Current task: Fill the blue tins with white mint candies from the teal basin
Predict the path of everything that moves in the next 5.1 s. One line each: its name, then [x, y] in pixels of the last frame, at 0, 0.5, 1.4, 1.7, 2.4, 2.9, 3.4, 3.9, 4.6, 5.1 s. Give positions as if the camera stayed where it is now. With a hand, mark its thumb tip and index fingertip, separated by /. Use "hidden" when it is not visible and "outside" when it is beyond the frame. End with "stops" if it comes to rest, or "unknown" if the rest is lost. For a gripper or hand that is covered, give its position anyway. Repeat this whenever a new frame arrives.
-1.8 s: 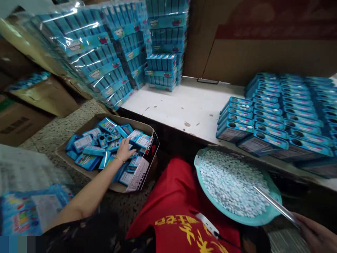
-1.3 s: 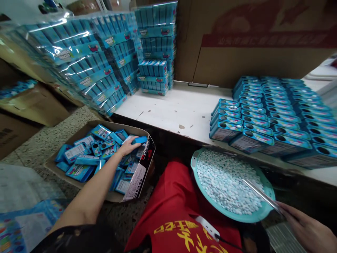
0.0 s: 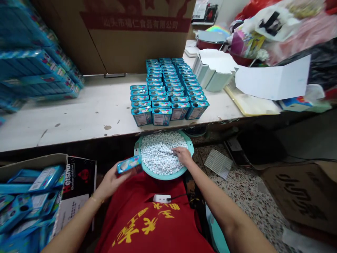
metal scoop: [170, 149] [166, 143] [171, 152] [169, 148] [166, 145] [182, 151] [172, 147] [169, 142] [166, 145] [180, 152]
blue candy tin: [130, 164] [149, 145] [152, 151] [153, 149] [152, 147] [147, 149] [146, 146] [147, 143] [155, 146] [147, 149]
left hand: [130, 174]/[131, 164] [153, 150]/[153, 142] [150, 147]/[149, 145] [150, 146]/[151, 144] [155, 151]/[155, 143] [146, 148]/[146, 143] [145, 148]/[144, 142] [146, 148]/[145, 140] [155, 152]/[155, 142] [147, 148]/[146, 143]
right hand: [174, 151]/[171, 150] [178, 141]/[173, 142] [180, 153]/[175, 151] [175, 150]/[171, 148] [177, 142]/[172, 143] [191, 151]/[186, 151] [178, 149]/[173, 147] [180, 142]/[175, 141] [175, 141]/[171, 142] [188, 152]/[184, 152]

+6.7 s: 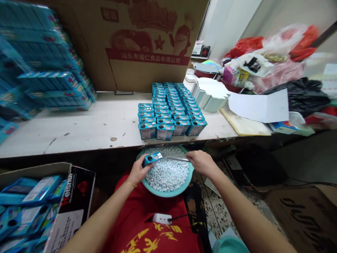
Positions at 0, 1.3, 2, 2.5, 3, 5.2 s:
metal scoop: [178, 159] [166, 164] [166, 164] [166, 164] [166, 164] [172, 169]
blue candy tin: [153, 159] [133, 172] [145, 141] [151, 156] [144, 137] [146, 104]
row of blue candy tins: [147, 118] [147, 118] [147, 118] [147, 118] [145, 117] [146, 90]
left hand: [152, 164]/[151, 156] [133, 178]/[131, 170] [143, 148]/[142, 137] [152, 162]/[149, 153] [143, 138]/[138, 128] [79, 195]/[76, 183]
right hand: [188, 159]/[185, 162] [162, 216]/[158, 217] [168, 153]/[164, 140] [158, 164]/[145, 151] [147, 142]/[142, 124] [179, 176]/[177, 168]

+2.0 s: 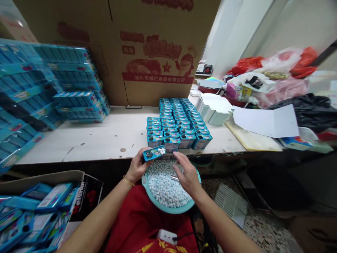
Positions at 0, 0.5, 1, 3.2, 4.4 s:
metal scoop: [176, 179] [176, 179] [176, 179] [179, 184] [180, 189]
blue candy tin: [154, 154] [158, 168] [152, 150] [154, 118] [154, 118]
blue candy tin: hidden hidden hidden [74, 202] [129, 196]
row of blue candy tins: [154, 130] [154, 130] [154, 130] [155, 106] [155, 106]
left hand: [153, 160]/[151, 150] [160, 175]/[158, 166] [152, 151]/[147, 141] [89, 205]/[87, 192] [121, 195]/[127, 191]
right hand: [176, 167]/[172, 153] [166, 178]/[154, 163] [156, 155]/[152, 138] [186, 192]/[184, 183] [189, 197]/[185, 188]

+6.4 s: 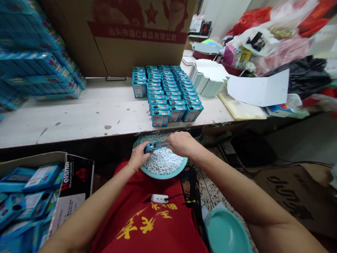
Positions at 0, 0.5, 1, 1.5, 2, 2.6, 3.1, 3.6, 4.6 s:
metal scoop: [162, 145] [169, 152] [168, 145] [159, 143] [178, 152] [167, 147] [161, 145] [179, 151] [162, 144]
blue candy tin: [150, 148] [149, 148] [143, 144] [150, 145] [145, 150] [143, 147] [149, 147] [144, 149] [147, 148]
left hand: [152, 152]/[151, 143] [147, 146]/[146, 143] [144, 148]/[141, 141] [152, 150]/[151, 141] [145, 148]/[144, 143] [143, 150]/[141, 143] [151, 151]/[150, 143] [144, 149]/[143, 143] [149, 152]/[148, 143]
right hand: [169, 145]/[168, 143] [172, 156]/[170, 152] [176, 149]/[173, 145] [166, 145]/[166, 144] [185, 154]/[181, 151] [175, 152]/[171, 147] [169, 147]/[167, 146] [186, 154]/[184, 151] [171, 148]/[167, 145]

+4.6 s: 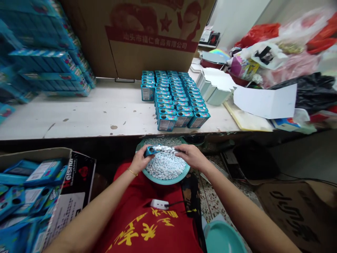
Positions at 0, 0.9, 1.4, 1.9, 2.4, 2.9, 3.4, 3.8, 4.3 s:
metal scoop: [167, 149] [182, 161] [171, 152] [167, 153] [183, 154] [169, 164] [160, 161] [175, 163] [184, 161]
blue candy tin: [152, 151] [151, 153] [149, 151] [149, 153] [146, 104] [147, 100] stops
blue candy tin: hidden hidden hidden hidden hidden [40, 173] [40, 175] [14, 184] [132, 167]
left hand: [154, 155]/[152, 146] [149, 158]/[148, 150] [149, 155]/[147, 147] [150, 158]/[151, 150] [146, 103]/[144, 98] [95, 140]/[93, 135] [54, 180]/[43, 167] [9, 191]/[31, 170] [132, 173]/[135, 161]
right hand: [177, 154]/[172, 150] [188, 165]/[185, 162] [180, 159]/[177, 154] [176, 157]/[174, 153] [190, 163]/[187, 157] [176, 171]/[173, 165] [165, 169]/[165, 162] [179, 172]/[180, 166] [193, 167]/[188, 162]

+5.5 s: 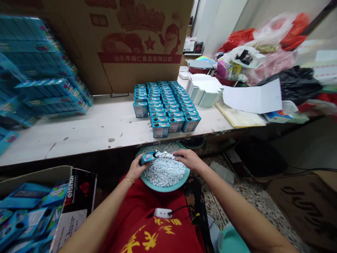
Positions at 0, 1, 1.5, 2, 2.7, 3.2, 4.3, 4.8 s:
metal scoop: [166, 155] [161, 151] [174, 163] [168, 156] [166, 151] [169, 161] [164, 155] [170, 164]
blue candy tin: [148, 158] [157, 162] [151, 161] [148, 158] [155, 159] hidden [155, 161] [154, 161]
left hand: [150, 163]/[148, 155] [154, 173]/[158, 151] [155, 166]/[149, 154] [153, 167]/[144, 151] [157, 167]/[152, 150] unknown
right hand: [177, 159]/[173, 155] [165, 152]/[166, 155] [179, 167]/[176, 164] [177, 161]/[173, 156] [174, 153]/[174, 151] [170, 165]/[168, 161] [172, 156]/[171, 154] [172, 166]/[169, 162]

